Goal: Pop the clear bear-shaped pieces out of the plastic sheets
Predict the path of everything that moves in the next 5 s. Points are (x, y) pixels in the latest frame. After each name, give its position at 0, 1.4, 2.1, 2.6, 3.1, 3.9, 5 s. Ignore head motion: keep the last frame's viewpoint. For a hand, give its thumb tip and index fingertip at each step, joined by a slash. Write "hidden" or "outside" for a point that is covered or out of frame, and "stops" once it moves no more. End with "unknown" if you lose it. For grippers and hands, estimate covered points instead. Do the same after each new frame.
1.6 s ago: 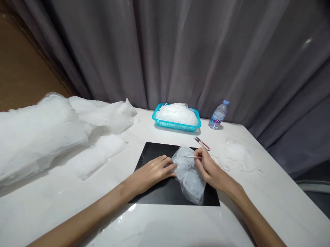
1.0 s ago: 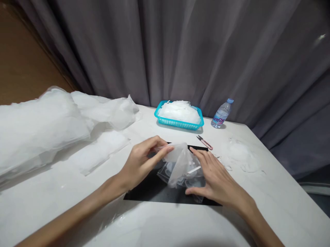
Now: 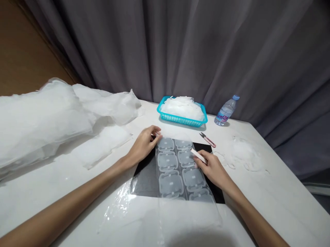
translucent sheet of bear shapes: (183, 180) (174, 166) (142, 184) (143, 186) (142, 188) (167, 189) (176, 186)
white tweezers: (199, 156) (208, 163) (162, 187) (164, 185) (161, 196) (196, 196) (212, 161)
clear bear-shaped piece: hidden hidden hidden hidden hidden (178, 147) (189, 150)
clear bear-shaped piece: hidden hidden hidden hidden hidden (158, 144) (167, 145)
left hand: (163, 135)/(161, 133) (165, 134)/(159, 131) (163, 153)/(168, 141) (168, 156)/(168, 139) (171, 154)/(168, 138) (177, 158)/(176, 147) (191, 169)/(189, 154)
right hand: (194, 157)/(194, 161) (195, 167)/(195, 172) (160, 195)/(159, 188) (160, 191)/(167, 186) (169, 193)/(168, 194) (195, 202)/(198, 205) (194, 159)/(193, 161)

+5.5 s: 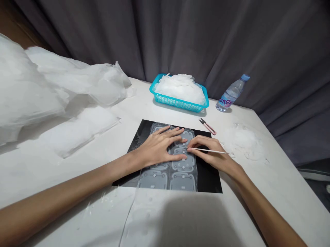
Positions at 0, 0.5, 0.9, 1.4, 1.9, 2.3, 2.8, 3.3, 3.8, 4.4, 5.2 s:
white tweezers: (211, 151) (208, 152) (212, 156) (206, 161) (204, 161) (226, 138) (208, 135) (195, 134) (200, 153) (203, 148) (209, 147)
clear bear-shaped piece: (186, 137) (186, 137) (186, 137) (186, 137) (185, 136) (196, 122) (176, 146) (177, 146) (178, 146) (181, 142) (181, 141)
left hand: (187, 159)/(186, 140) (186, 159)/(185, 140) (186, 158)/(187, 140) (186, 158)/(186, 140) (187, 158)/(180, 124) (182, 139)/(181, 137) (182, 141)/(181, 138) (182, 149)/(182, 153) (185, 141)/(182, 142) (177, 123)/(186, 141) (168, 113)/(187, 137)
right hand: (189, 149)/(188, 151) (189, 150)/(187, 152) (193, 152)/(190, 154) (190, 154)/(186, 155) (194, 138)/(188, 133) (208, 125)/(201, 123) (200, 128)/(189, 129) (191, 127)/(190, 131) (188, 142)/(186, 143) (189, 139)/(188, 139) (196, 135)/(192, 143)

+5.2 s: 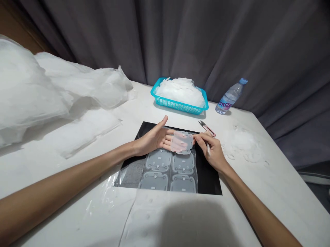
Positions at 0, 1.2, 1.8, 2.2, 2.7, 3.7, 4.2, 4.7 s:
white tweezers: (208, 149) (204, 151) (205, 150) (203, 151) (202, 153) (206, 154) stops
left hand: (168, 115)/(187, 139) (183, 144)/(187, 142) (183, 148)/(183, 136) (184, 147)/(182, 142) (184, 147)/(186, 143) (185, 148)/(182, 146) (183, 146)/(183, 148) (183, 147)/(181, 146)
right hand: (196, 137)/(192, 145) (190, 142)/(187, 139) (191, 140)/(189, 140) (190, 141)/(189, 140) (189, 142)/(189, 141) (192, 141)/(189, 140) (190, 142)/(188, 140) (193, 140)/(195, 139)

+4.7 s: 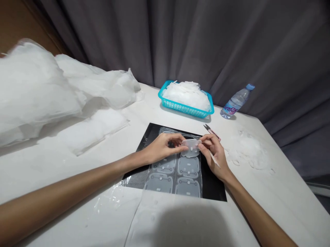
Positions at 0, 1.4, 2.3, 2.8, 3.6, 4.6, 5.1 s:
white tweezers: (213, 157) (211, 164) (207, 184) (199, 178) (201, 173) (199, 173) (199, 172)
clear bear-shaped piece: (190, 148) (190, 154) (188, 161) (182, 157) (180, 162) (181, 159) (181, 157)
left hand: (190, 149)/(187, 148) (179, 151)/(187, 151) (178, 155)/(187, 154) (176, 152)/(179, 155) (180, 158)/(182, 162) (177, 156)/(180, 158) (177, 155)/(179, 158)
right hand: (200, 143)/(201, 141) (196, 148)/(195, 148) (193, 158)/(191, 156) (192, 155)/(191, 155) (186, 155)/(184, 154) (189, 154)/(188, 156) (191, 153)/(188, 154)

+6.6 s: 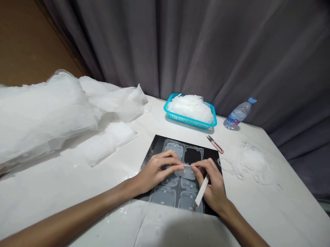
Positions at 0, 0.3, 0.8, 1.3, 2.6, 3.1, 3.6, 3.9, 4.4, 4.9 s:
white tweezers: (202, 190) (204, 188) (203, 188) (205, 185) (214, 167) (212, 121) (199, 160) (193, 167) (191, 169) (195, 174)
clear bear-shaped piece: (186, 172) (185, 169) (184, 172) (187, 167) (197, 154) (206, 115) hidden hidden hidden hidden
left hand: (182, 168)/(186, 168) (184, 169)/(182, 169) (184, 172)/(185, 173) (184, 168)/(182, 169) (184, 187)/(185, 159) (176, 172)/(181, 153) (172, 172)/(174, 152) (172, 174)/(176, 150) stops
right hand: (195, 168)/(192, 168) (196, 167)/(194, 166) (191, 167)/(189, 167) (195, 164)/(192, 159) (207, 148)/(205, 147) (211, 111)/(211, 114) (179, 156)/(180, 159) (176, 164)/(175, 164) (175, 165)/(174, 167) (178, 168)/(177, 170)

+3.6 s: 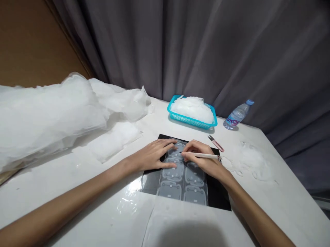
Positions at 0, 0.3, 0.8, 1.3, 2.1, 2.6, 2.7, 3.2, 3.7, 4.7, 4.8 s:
white tweezers: (202, 156) (196, 163) (194, 165) (198, 169) (193, 173) (216, 143) (214, 147) (199, 150) (185, 152) (190, 146) (190, 145)
clear bear-shaped piece: (178, 149) (178, 149) (178, 149) (178, 149) (177, 148) (190, 139) (187, 140) (174, 159) (175, 160) (173, 152) (174, 153)
left hand: (177, 168)/(178, 150) (176, 170)/(179, 148) (177, 170)/(179, 147) (177, 170)/(178, 146) (177, 155)/(170, 154) (174, 156)/(169, 159) (174, 151)/(167, 152) (177, 153)/(174, 152) (177, 153)/(170, 155) (174, 146)/(169, 146) (175, 147)/(170, 145)
right hand: (183, 152)/(184, 155) (180, 160)/(179, 161) (179, 161)/(178, 163) (183, 164)/(181, 165) (180, 159)/(175, 153) (201, 134)/(197, 136) (196, 138)/(192, 141) (192, 141)/(181, 145) (174, 149)/(174, 151) (181, 144)/(182, 150) (179, 146)/(181, 151)

